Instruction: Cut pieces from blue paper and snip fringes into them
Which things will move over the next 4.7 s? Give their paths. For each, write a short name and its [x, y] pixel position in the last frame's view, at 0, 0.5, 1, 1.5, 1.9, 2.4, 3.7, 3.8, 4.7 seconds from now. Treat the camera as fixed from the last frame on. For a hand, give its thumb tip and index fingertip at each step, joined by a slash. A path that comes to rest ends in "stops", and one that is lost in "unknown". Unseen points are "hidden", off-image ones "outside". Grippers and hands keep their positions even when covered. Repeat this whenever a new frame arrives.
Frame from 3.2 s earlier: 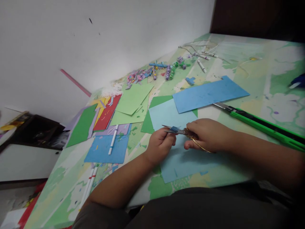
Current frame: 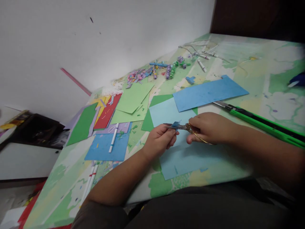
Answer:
small blue paper strip: [175, 125] [172, 123] [174, 125] [173, 125] [174, 126] [166, 121] [166, 117] [165, 117] [179, 129]
left hand: [174, 129]/[177, 135] [173, 127]/[175, 133] [172, 129]/[175, 135] [173, 129]/[175, 135] [174, 129]/[176, 136] [167, 122]/[170, 127] [167, 120]/[168, 125] [167, 120]/[168, 125] [178, 131]/[181, 135]
right hand: [184, 141]/[195, 133] [182, 142]/[191, 136] [182, 143]/[191, 138] [181, 144]/[190, 136] [182, 144]/[192, 135] [183, 141]/[192, 134] [185, 132]/[195, 131] [185, 133]/[196, 133] [186, 143]/[189, 137]

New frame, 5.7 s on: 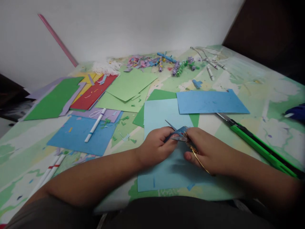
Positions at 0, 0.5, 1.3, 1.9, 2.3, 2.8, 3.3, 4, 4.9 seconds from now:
left hand: [178, 137]/[176, 146] [178, 137]/[173, 146] [177, 139]/[174, 146] [177, 139]/[175, 147] [177, 140]/[177, 148] [177, 142]/[174, 153] [177, 142]/[176, 154] [178, 140]/[177, 150] [177, 135]/[175, 145]
right hand: [182, 153]/[187, 146] [180, 157]/[185, 146] [179, 161]/[181, 147] [178, 160]/[184, 147] [178, 157]/[185, 146] [180, 159]/[187, 146] [179, 153]/[188, 144] [180, 151]/[189, 142] [183, 149]/[191, 144]

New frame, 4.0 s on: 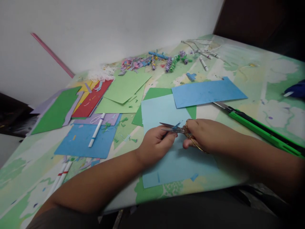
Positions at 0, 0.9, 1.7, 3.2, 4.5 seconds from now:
gold-handled scissors: [183, 130] [183, 128] [184, 130] [182, 127] [209, 106]
small blue paper strip: [176, 128] [174, 123] [175, 126] [168, 128] [183, 121]
left hand: [175, 134]/[176, 143] [174, 129]/[173, 138] [174, 132]/[176, 141] [170, 128]/[171, 135] [154, 124]/[152, 120]
right hand: [179, 144]/[189, 134] [182, 141]/[190, 136] [183, 143]/[191, 136] [179, 140]/[190, 132] [191, 119]/[199, 116]

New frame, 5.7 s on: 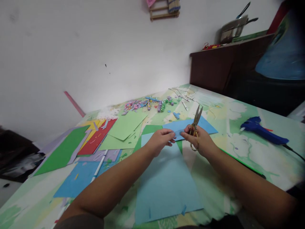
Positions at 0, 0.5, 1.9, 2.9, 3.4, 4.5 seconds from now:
gold-handled scissors: [195, 127] [185, 134] [175, 150] [175, 147] [174, 147] [174, 153]
small blue paper strip: [180, 134] [171, 150] [164, 148] [165, 148] [164, 145] [165, 152]
left hand: [178, 133]/[176, 136] [175, 150]/[174, 152] [164, 150]/[166, 157] [166, 148]/[166, 154] [165, 147]/[167, 150] [165, 155]/[167, 159]
right hand: [181, 133]/[186, 132] [173, 146]/[177, 143] [172, 159]/[179, 157] [173, 156]/[180, 155] [171, 156]/[179, 156] [172, 166]/[179, 162]

